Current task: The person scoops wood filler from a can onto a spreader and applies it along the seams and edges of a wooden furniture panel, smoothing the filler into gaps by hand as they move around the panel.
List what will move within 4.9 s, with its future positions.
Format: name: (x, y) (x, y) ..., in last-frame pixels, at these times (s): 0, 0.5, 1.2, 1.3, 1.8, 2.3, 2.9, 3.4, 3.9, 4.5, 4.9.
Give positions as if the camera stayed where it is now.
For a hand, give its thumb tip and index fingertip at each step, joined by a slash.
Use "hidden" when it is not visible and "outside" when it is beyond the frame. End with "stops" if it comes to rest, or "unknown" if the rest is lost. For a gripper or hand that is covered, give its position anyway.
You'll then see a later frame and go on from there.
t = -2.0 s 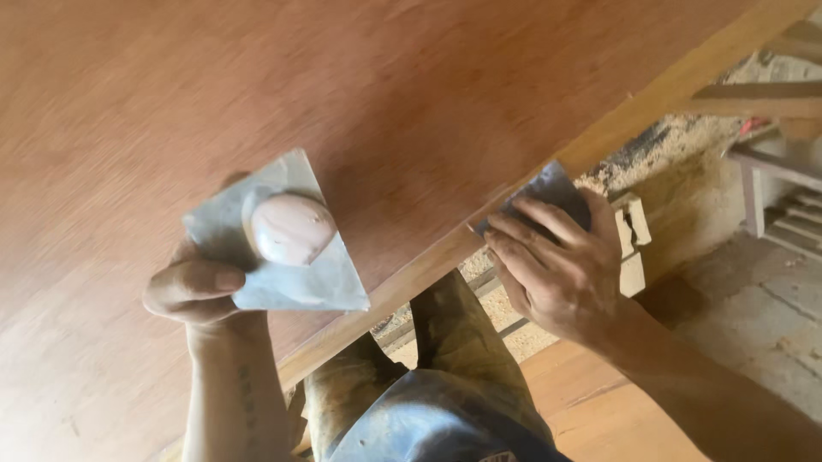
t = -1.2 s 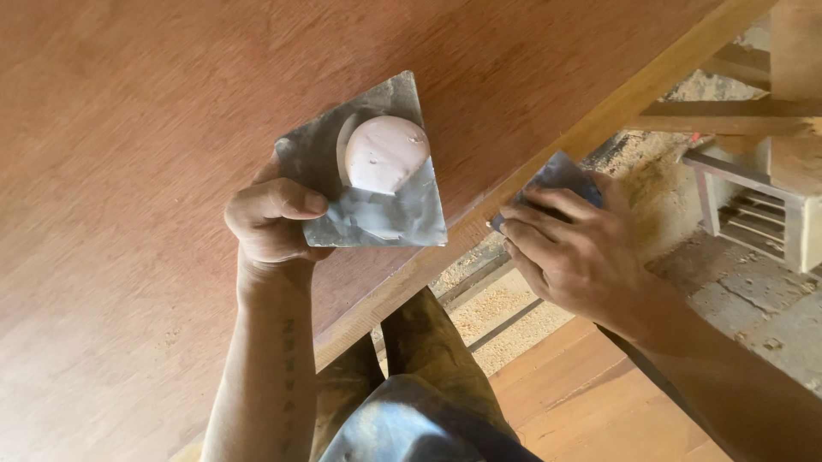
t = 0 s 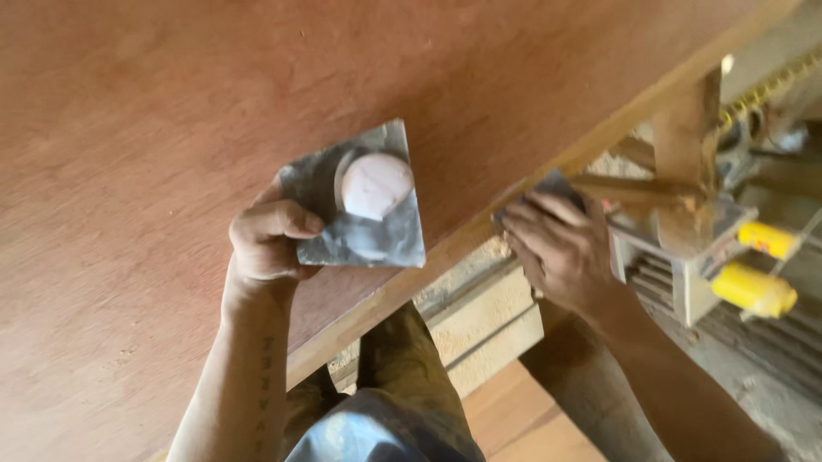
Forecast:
metal spreader with a blob of pink filler: (357, 203) (451, 160) (489, 117) (468, 137) (316, 211) (316, 214) (378, 175) (569, 53) (567, 56) (601, 56) (640, 81)
dark flat metal scraper: (542, 208) (581, 170) (578, 174) (569, 168) (479, 266) (398, 330) (632, 143) (619, 135) (614, 153) (702, 102) (696, 97)
left hand: (303, 221)/(364, 157) (408, 180)/(436, 118) (452, 117)/(494, 64) (426, 143)/(468, 84) (258, 227)/(314, 142) (264, 214)/(315, 115) (335, 173)/(368, 114) (543, 40)/outside (547, 39)/(565, 9) (585, 68)/(593, 46) (642, 101)/(624, 93)
right hand: (507, 219)/(506, 208) (546, 189)/(546, 181) (533, 192)/(534, 189) (529, 188)/(528, 185) (436, 273)/(436, 257) (324, 349)/(312, 331) (572, 178)/(579, 169) (587, 149)/(588, 144) (582, 182)/(577, 168) (664, 132)/(672, 105) (663, 127)/(674, 102)

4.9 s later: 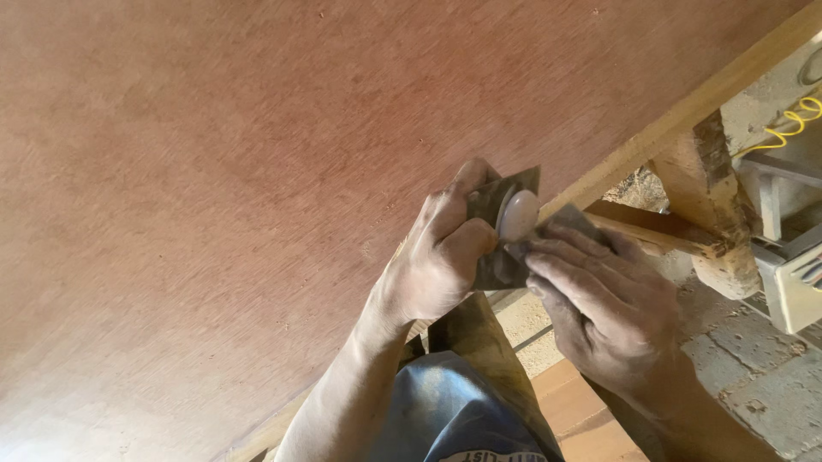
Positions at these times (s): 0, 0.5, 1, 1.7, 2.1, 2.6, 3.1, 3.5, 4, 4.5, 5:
metal spreader with a blob of pink filler: (501, 228) (498, 165) (472, 168) (470, 170) (469, 172) (468, 171) (526, 180) (616, 146) (598, 57) (600, 62) (600, 54)
dark flat metal scraper: (560, 246) (578, 249) (576, 224) (617, 179) (545, 230) (560, 229) (675, 156) (735, 138) (637, 164) (618, 196) (661, 146)
left hand: (505, 248)/(480, 246) (487, 171)/(481, 196) (437, 171)/(466, 124) (426, 162)/(480, 105) (427, 164)/(480, 110) (428, 161)/(485, 108) (487, 163)/(510, 125) (577, 124)/(610, 117) (558, 36)/(601, 3) (565, 20)/outside (572, 7)/outside
right hand: (527, 276)/(530, 257) (532, 286)/(532, 271) (540, 252)/(537, 241) (562, 224)/(562, 217) (515, 260)/(516, 247) (500, 269)/(501, 252) (625, 216)/(634, 197) (691, 204)/(700, 183) (598, 204)/(598, 189) (575, 225)/(578, 209) (595, 182)/(601, 166)

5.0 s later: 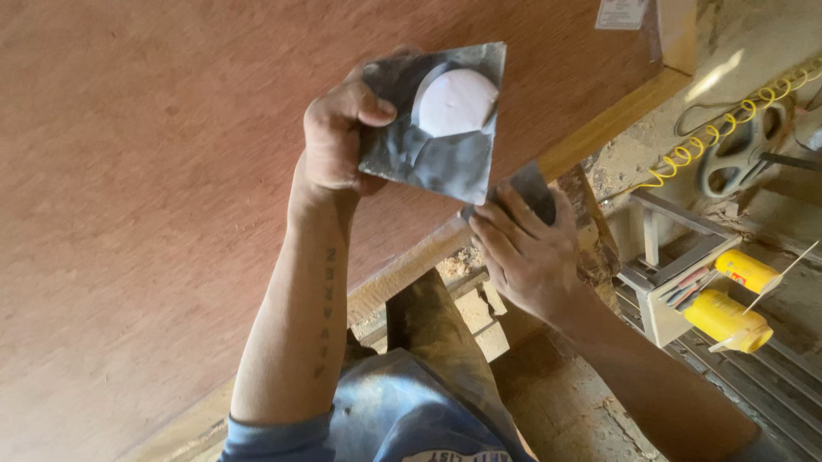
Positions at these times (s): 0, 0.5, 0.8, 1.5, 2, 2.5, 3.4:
metal spreader with a blob of pink filler: (434, 122) (435, 111) (428, 112) (412, 161) (527, 358) (694, 380) outside
dark flat metal scraper: (514, 204) (560, 175) (575, 165) (458, 270) (588, 397) (711, 432) outside
left hand: (393, 77)/(451, 30) (398, 74)/(451, 44) (385, 76)/(438, 49) (386, 110)/(470, 31) (509, 353)/(539, 301) (707, 369)/(706, 342) outside
right hand: (458, 231)/(463, 217) (510, 209)/(514, 194) (533, 190)/(538, 177) (419, 268)/(422, 238) (636, 412)/(595, 371) (704, 448)/(707, 421) outside

